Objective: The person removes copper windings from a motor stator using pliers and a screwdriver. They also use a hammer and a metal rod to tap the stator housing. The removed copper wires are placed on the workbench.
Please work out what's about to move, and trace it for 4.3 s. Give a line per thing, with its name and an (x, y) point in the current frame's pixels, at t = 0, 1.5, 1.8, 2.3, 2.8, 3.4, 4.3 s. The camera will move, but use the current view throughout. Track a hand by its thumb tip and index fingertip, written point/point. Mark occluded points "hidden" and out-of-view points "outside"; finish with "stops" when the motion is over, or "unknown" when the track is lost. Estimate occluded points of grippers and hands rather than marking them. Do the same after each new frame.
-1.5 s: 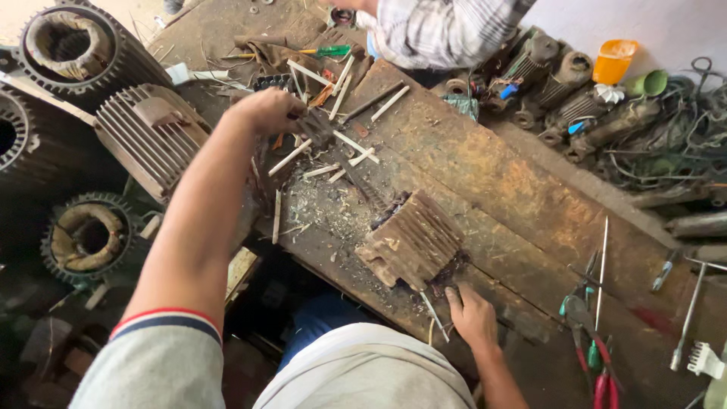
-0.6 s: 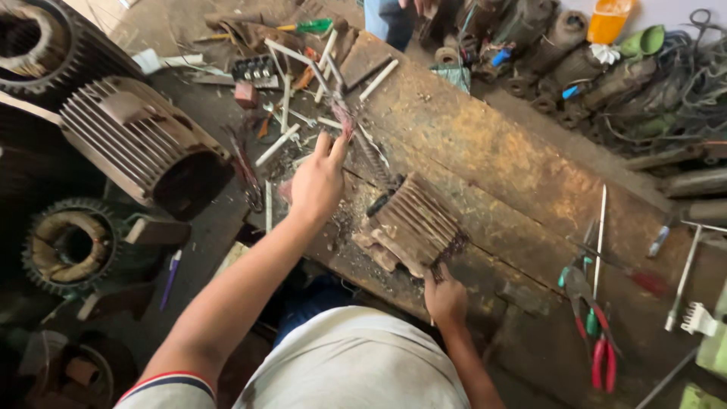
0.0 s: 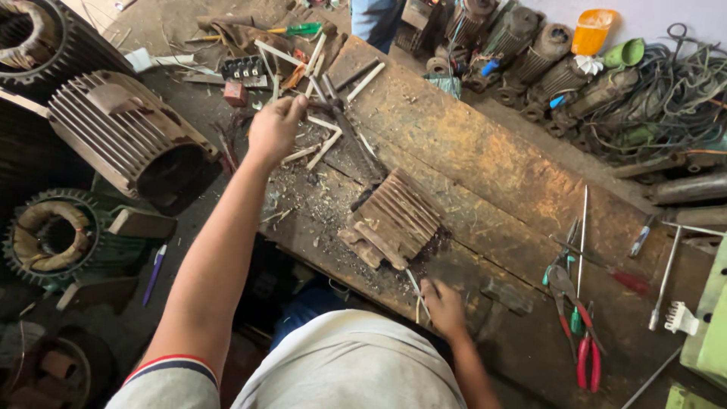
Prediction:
forked metal rebar rod: (377, 173) (382, 178) (380, 179) (397, 228) (354, 161) stops
bundle of copper windings: hidden (333, 185) (328, 163) (282, 92) (443, 243) (315, 248) (359, 251)
left hand: (304, 97)/(301, 114) (360, 137)/(360, 125) (354, 123)/(351, 110) (304, 79)/(290, 53) (445, 291)/(462, 217) (379, 246)/(403, 206) (353, 199)/(344, 168)
right hand: (424, 280)/(422, 289) (419, 282)/(432, 276) (424, 290)/(429, 286) (441, 307)/(446, 316) (474, 269)/(495, 236) (422, 310)/(411, 326) (338, 290)/(369, 226)

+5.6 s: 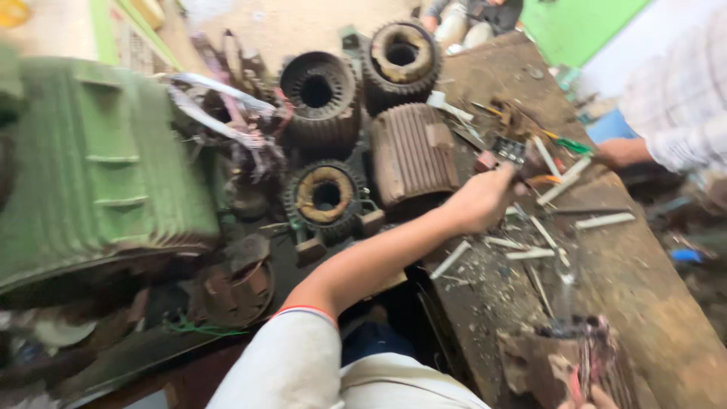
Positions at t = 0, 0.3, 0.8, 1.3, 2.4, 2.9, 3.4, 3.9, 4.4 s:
bundle of copper windings: (591, 364) (628, 405) (532, 310) (530, 332) (546, 314) (579, 382) (542, 343) (455, 310) (512, 332)
thin dark hank of copper wire: (525, 168) (499, 223) hidden hidden hidden hidden hidden hidden hidden
left hand: (514, 189)/(509, 181) (499, 199)/(518, 211) (547, 295)/(556, 295) (550, 334)/(559, 330) (561, 325)/(560, 301) (534, 379)/(541, 356) (520, 336)/(532, 326) (504, 354)/(521, 337) (498, 349)/(516, 329)
right hand: (581, 384)/(583, 372) (588, 405)/(617, 392) (532, 350)/(543, 314) (597, 350)/(590, 341) outside (609, 400)/(620, 389) (575, 403)/(574, 399) (527, 390)/(518, 382) (505, 365)/(496, 350)

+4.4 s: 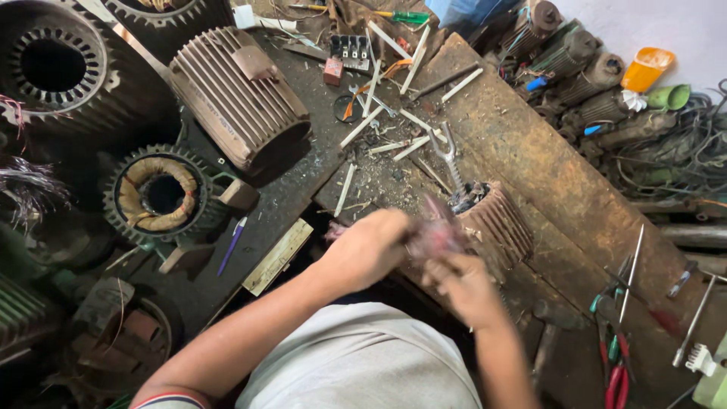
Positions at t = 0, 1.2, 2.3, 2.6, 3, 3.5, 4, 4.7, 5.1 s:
small finned motor stator housing: (491, 225) (491, 225) (539, 252) (536, 244) (527, 243) (527, 243) (515, 247) (527, 234) (525, 234)
forked metal rebar rod: (454, 173) (479, 291) (576, 286) (581, 299) stops
bundle of copper windings: (415, 236) hidden hidden (372, 123) stops
red-handled screwdriver: (652, 311) (652, 311) (652, 311) (652, 311) (649, 310) (589, 399) (570, 350) (596, 276) (599, 233)
left hand: (409, 257)/(417, 232) (428, 141)/(399, 142) (547, 293)/(552, 265) (563, 291)/(561, 248) (495, 297)/(503, 277) (515, 226)/(522, 212) (549, 205)/(527, 199) (538, 228)/(522, 194) (531, 228)/(522, 200)
right hand: (423, 264)/(412, 255) (515, 350)/(529, 353) (599, 348)/(606, 345) (672, 322)/(685, 307) (656, 324)/(672, 318) outside (585, 387)/(596, 360) (597, 290)/(626, 286) (613, 223)/(641, 233)

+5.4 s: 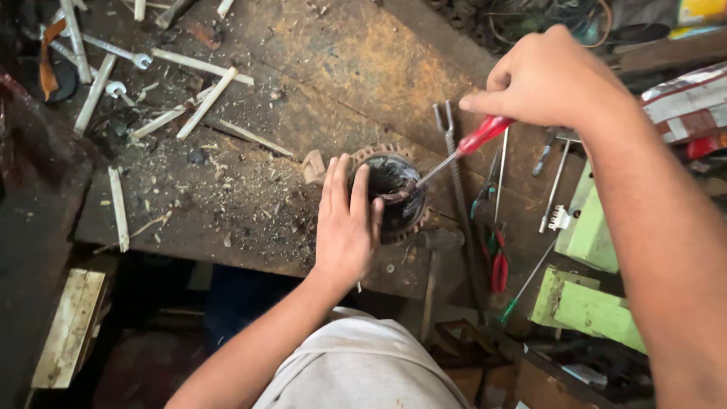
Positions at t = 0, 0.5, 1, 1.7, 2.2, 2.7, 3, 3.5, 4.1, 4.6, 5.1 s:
small finned motor stator housing: (382, 193) (386, 198) (423, 226) (383, 210) (371, 215) (378, 187) (359, 175) (362, 174) (375, 189) (387, 191) (387, 191)
forked metal rebar rod: (462, 210) (462, 210) (462, 210) (550, 279) (551, 292) (487, 320) (476, 339) (487, 316) (537, 342) (456, 286) (444, 271)
red-handled screwdriver: (460, 152) (557, 224) (502, 246) (483, 256) stops
hammer with wooden handle: (434, 278) (434, 278) (434, 278) (434, 278) (434, 278) (434, 278) (434, 278) (434, 278) (434, 278) (420, 279) (412, 319)
left hand: (376, 199)/(359, 164) (337, 151)/(311, 139) (420, 181)/(406, 187) (420, 207)/(412, 153) (411, 180)/(386, 164) (392, 153)/(356, 148) (345, 144)/(329, 136) (318, 138)/(292, 125) (410, 240)/(417, 230) stops
right hand: (470, 108)/(504, 102) (620, 240)/(616, 248) (515, 269)/(525, 263) (473, 278)/(489, 272) (484, 279)/(495, 269) (449, 356)/(440, 351) (445, 357)/(441, 348) (452, 283)/(459, 269) (464, 293)/(477, 284) (412, 311)/(430, 311) (413, 333)/(409, 327)

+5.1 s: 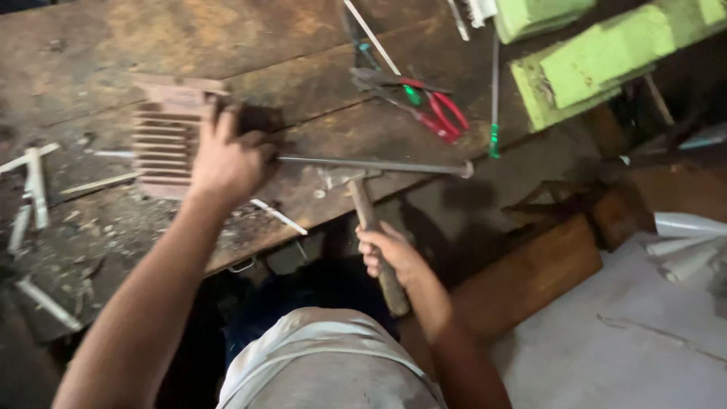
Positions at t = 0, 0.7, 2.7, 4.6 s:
forked metal rebar rod: (301, 160) (301, 159) (242, 137) (220, 153)
hammer with wooden handle: (369, 222) (616, 297) (689, 276) hidden
left hand: (275, 164)/(273, 148) (273, 171)/(274, 151) (225, 150)/(214, 124) (202, 158)/(182, 150)
right hand: (362, 233)/(361, 230) (670, 264)/(658, 272) outside outside

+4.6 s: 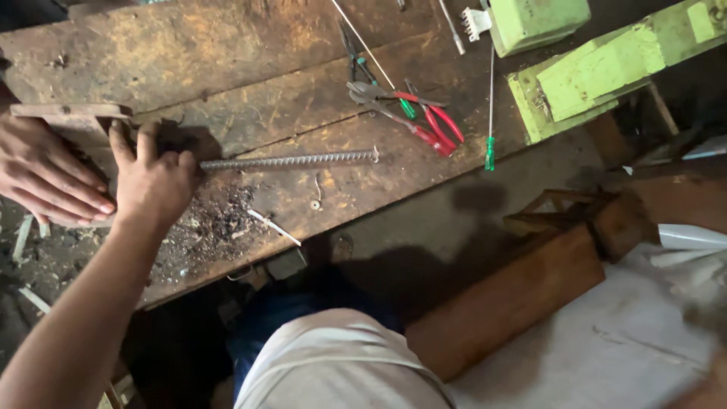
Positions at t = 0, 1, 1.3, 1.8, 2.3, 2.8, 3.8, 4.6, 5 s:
forked metal rebar rod: (216, 165) (201, 168) (190, 171) (187, 172) (177, 183) (181, 173) (165, 178) (188, 195) (202, 191)
hammer with wooden handle: hidden hidden (366, 248) (386, 251) (404, 253) (455, 266) (622, 308) (378, 200) (376, 195)
left hand: (198, 170)/(179, 163) (172, 167)/(162, 164) (163, 171)/(149, 167) (160, 171)/(147, 171) (148, 183)/(139, 177) (155, 174)/(142, 171) (141, 178)/(128, 175) (152, 189)/(142, 179) (172, 187)/(163, 182)

